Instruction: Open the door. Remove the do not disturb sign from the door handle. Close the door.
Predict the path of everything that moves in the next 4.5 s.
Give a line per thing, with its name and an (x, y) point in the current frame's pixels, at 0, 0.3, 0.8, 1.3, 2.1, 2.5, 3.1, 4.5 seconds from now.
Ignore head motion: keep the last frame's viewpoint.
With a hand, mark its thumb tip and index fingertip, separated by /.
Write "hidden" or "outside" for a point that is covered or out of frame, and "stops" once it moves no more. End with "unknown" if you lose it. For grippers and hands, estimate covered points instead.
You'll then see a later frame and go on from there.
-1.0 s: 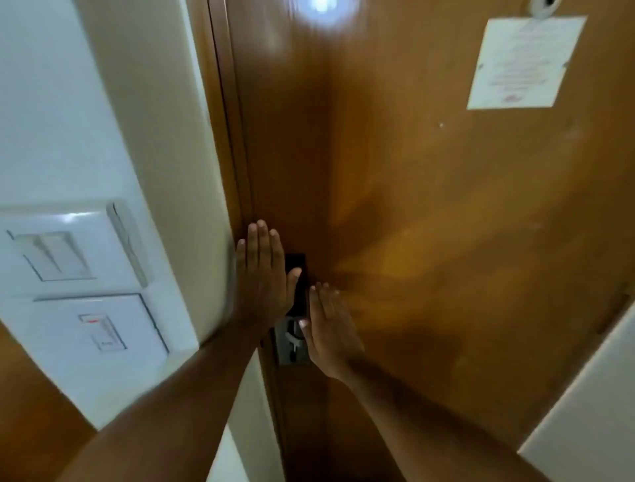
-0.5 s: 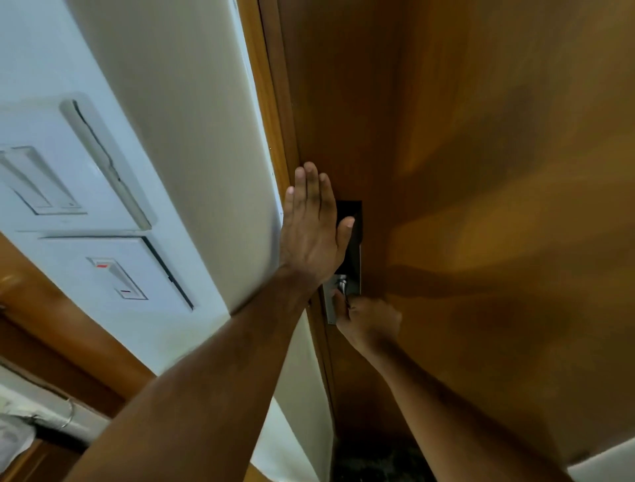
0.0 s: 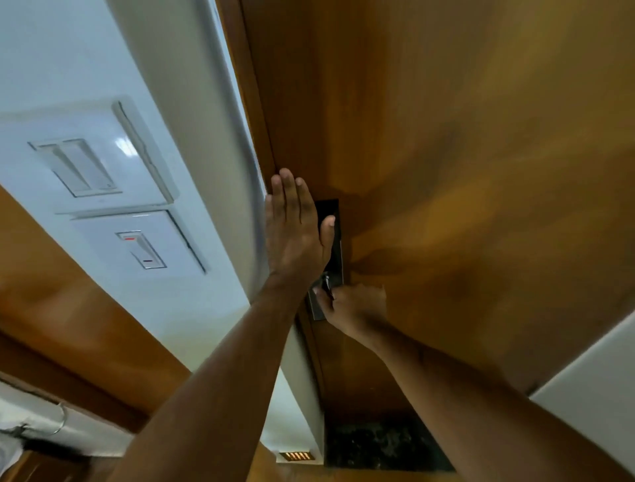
brown wooden door: (437, 209) (460, 222) (540, 291) outside outside outside outside (459, 220)
white do not disturb sign: hidden hidden (327, 476) (327, 476) outside outside (425, 435) (238, 308)
left hand: (329, 211)/(295, 180) (343, 268)/(301, 220) (315, 405)/(312, 336) outside outside outside (419, 379)/(428, 380) (180, 292)/(185, 283)
right hand: (314, 288)/(343, 313) (333, 335)/(363, 361) outside unknown

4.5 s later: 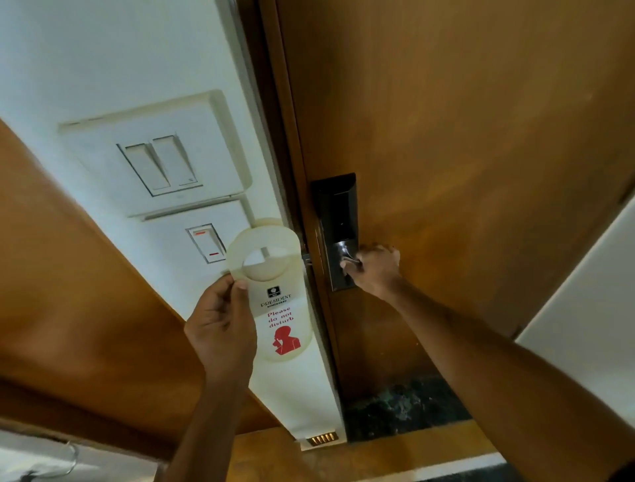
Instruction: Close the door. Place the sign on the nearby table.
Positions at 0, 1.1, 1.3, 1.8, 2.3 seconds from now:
white do not disturb sign: (275, 296) (281, 294) (341, 309) outside outside
left hand: (238, 282)/(240, 273) (247, 292)/(247, 278) (313, 313)/(310, 310) outside outside
right hand: (341, 260)/(359, 273) (352, 302)/(356, 250) (368, 409)/(414, 330) outside outside

